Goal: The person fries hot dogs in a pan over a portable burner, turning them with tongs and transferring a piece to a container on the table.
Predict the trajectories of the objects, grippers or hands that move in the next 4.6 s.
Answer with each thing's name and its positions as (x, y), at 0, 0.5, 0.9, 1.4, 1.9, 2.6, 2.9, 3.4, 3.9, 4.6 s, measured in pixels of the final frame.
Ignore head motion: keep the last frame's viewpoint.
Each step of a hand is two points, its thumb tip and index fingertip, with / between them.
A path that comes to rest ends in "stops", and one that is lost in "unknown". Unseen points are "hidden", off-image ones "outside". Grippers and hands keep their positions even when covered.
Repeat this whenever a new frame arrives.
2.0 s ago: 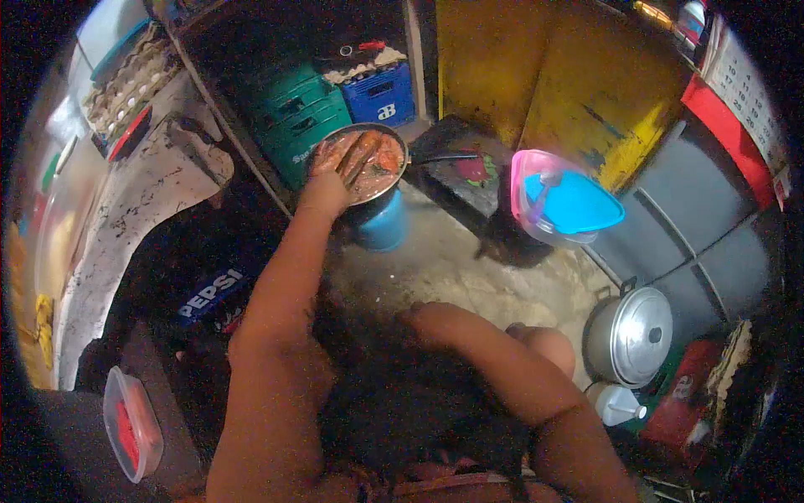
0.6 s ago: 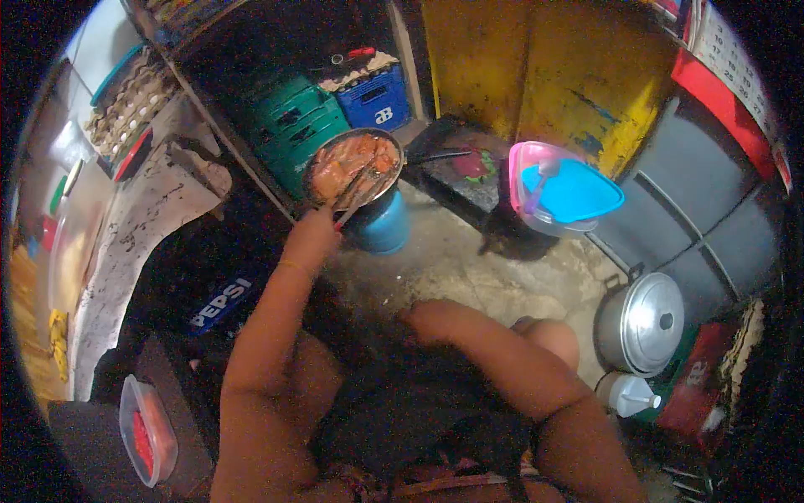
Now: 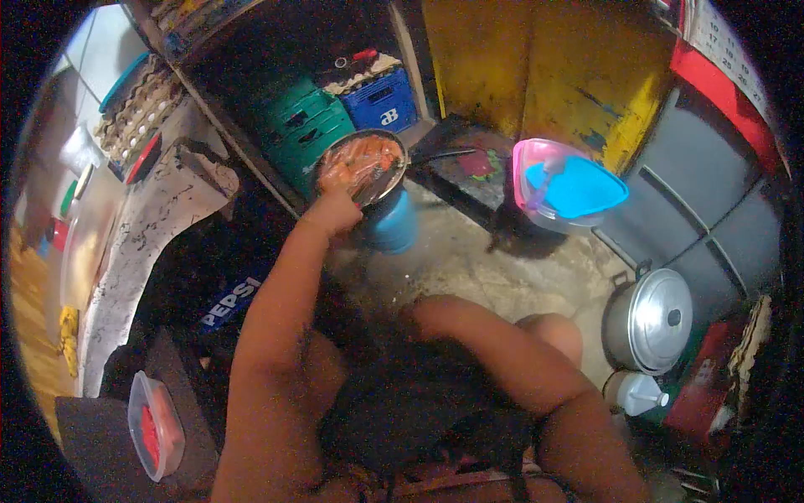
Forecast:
metal tongs with red grips: (369, 189) (352, 184) (366, 177) (372, 172) (369, 178) (349, 178) (349, 157) (342, 175) (346, 185) (345, 194)
left hand: (354, 212)/(345, 206) (329, 205)/(322, 198) (341, 205)/(339, 203) (351, 186)/(348, 187) (345, 206)/(344, 205) (322, 200)/(320, 194) (327, 171)/(324, 162) (321, 193)/(312, 193) (316, 207)/(318, 202) (316, 223)/(313, 215)

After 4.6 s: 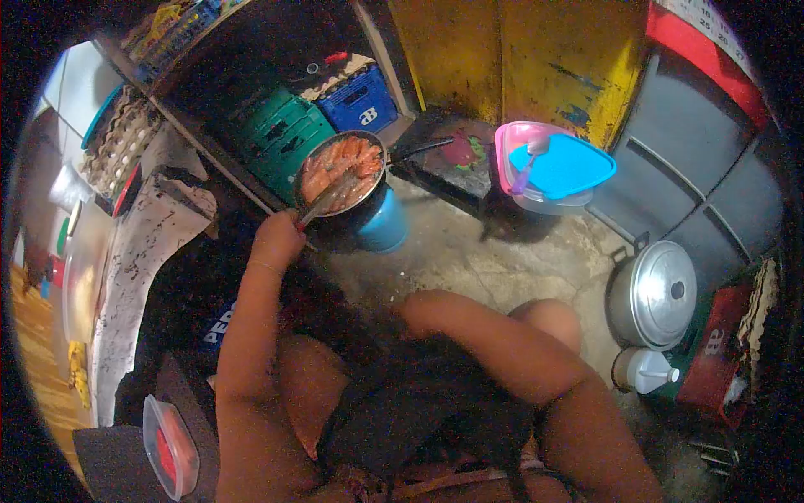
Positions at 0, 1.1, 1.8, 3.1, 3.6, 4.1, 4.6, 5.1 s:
metal tongs with red grips: (324, 200) (338, 174) (333, 179) (326, 177) (327, 185) (324, 183) (329, 182) (304, 198)
left hand: (299, 232)/(295, 225) (322, 194)/(320, 189) (321, 194)/(313, 198) (307, 202)/(305, 206) (304, 209)/(300, 203) (307, 211)/(301, 208) (309, 207)/(307, 200) (292, 232)/(281, 219)

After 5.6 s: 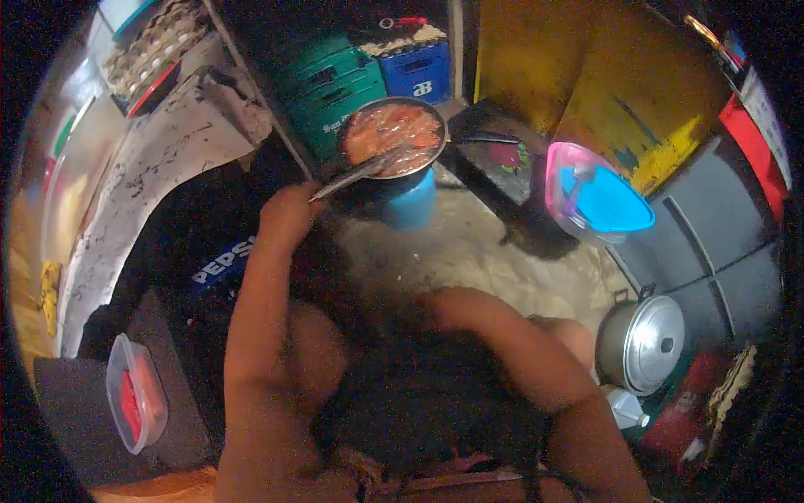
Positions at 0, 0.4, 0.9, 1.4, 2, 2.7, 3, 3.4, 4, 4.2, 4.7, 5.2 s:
metal tongs with red grips: (356, 175) (348, 180) (345, 172) (350, 172) (349, 172) (336, 176) (338, 172) (318, 167) (330, 170) (338, 162) (328, 174) (317, 187)
flat slice of fried meat: (361, 146) (361, 146) (361, 146) (361, 146) (361, 146) (361, 146) (361, 146) (356, 137) (345, 138) (339, 139) (337, 144) (335, 149)
left hand: (319, 206)/(313, 192) (314, 207)/(311, 195) (315, 201)/(310, 188) (320, 199)/(317, 184) (319, 201)/(315, 183) (305, 201)/(299, 194) (304, 199)/(302, 196) (293, 199)/(288, 194) (314, 200)/(312, 200) (318, 200)/(317, 198) (310, 188)/(314, 180) (295, 211)/(297, 209)
right hand: (425, 329)/(415, 303) (435, 331)/(427, 313) (434, 331)/(423, 307) (435, 334)/(425, 310) (424, 338)/(414, 309) (431, 333)/(419, 305) (434, 330)/(422, 304) (431, 333)/(422, 308) (430, 322)/(422, 300) (411, 328)/(401, 303) (120, 235)/(137, 235) (414, 337)/(411, 314)

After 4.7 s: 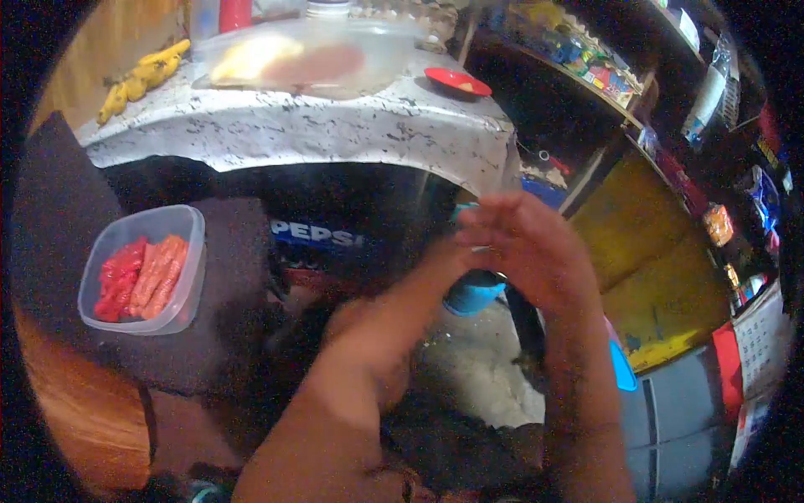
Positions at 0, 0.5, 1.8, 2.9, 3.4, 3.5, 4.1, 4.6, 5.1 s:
metal tongs with red grips: (481, 246) (472, 250) (480, 242) (502, 242) (504, 252) (506, 249) (587, 136) outside outside
flat slice of fried meat: (501, 231) (501, 235) (510, 236) (541, 249) (544, 262) (546, 256) (633, 153) outside outside
left hand: (488, 253)/(487, 249) (446, 255)/(443, 253) (455, 252)/(449, 251) (471, 255)/(467, 247) (476, 263)/(473, 256) (476, 257)/(469, 254) (556, 151)/(543, 136) outside (210, 16)/(209, 7)
right hand: (524, 214)/(479, 206) (490, 392)/(487, 376) (486, 404)/(485, 385) (483, 400)/(482, 384) (485, 400)/(485, 380) (489, 399)/(489, 381) (497, 401)/(500, 381) stops

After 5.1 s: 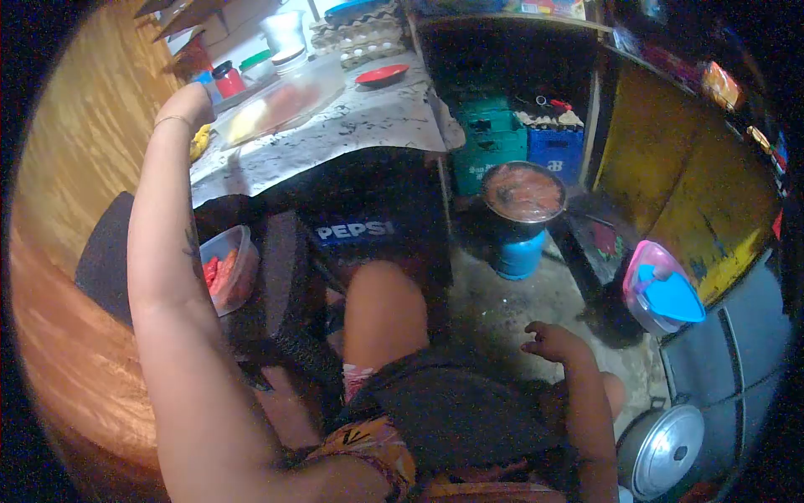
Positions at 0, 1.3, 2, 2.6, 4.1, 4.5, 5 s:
metal tongs with red grips: (201, 77) (248, 81) (357, 56) (505, 193) (478, 193) (480, 188) (484, 189)
left hand: (203, 114)/(201, 108) (222, 85)/(218, 89) (346, 69)/(336, 57) (473, 200)/(471, 198) (458, 207)/(457, 209) stops
right hand: (521, 349)/(529, 330) (523, 349)/(528, 329) (513, 352)/(517, 336) (508, 358)/(509, 353) (507, 354)/(510, 339) stops

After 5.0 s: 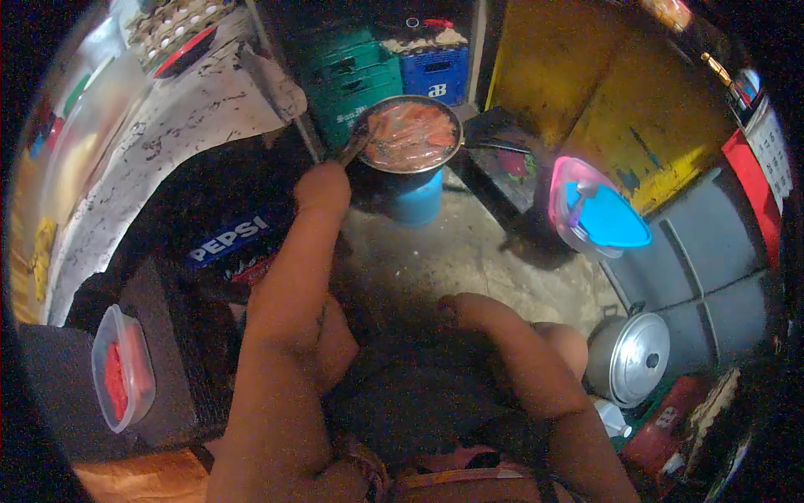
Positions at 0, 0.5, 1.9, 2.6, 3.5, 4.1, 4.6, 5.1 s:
metal tongs with red grips: (356, 147) (369, 147) (365, 165) (364, 163) (369, 164) (368, 167) (353, 158) (368, 160)

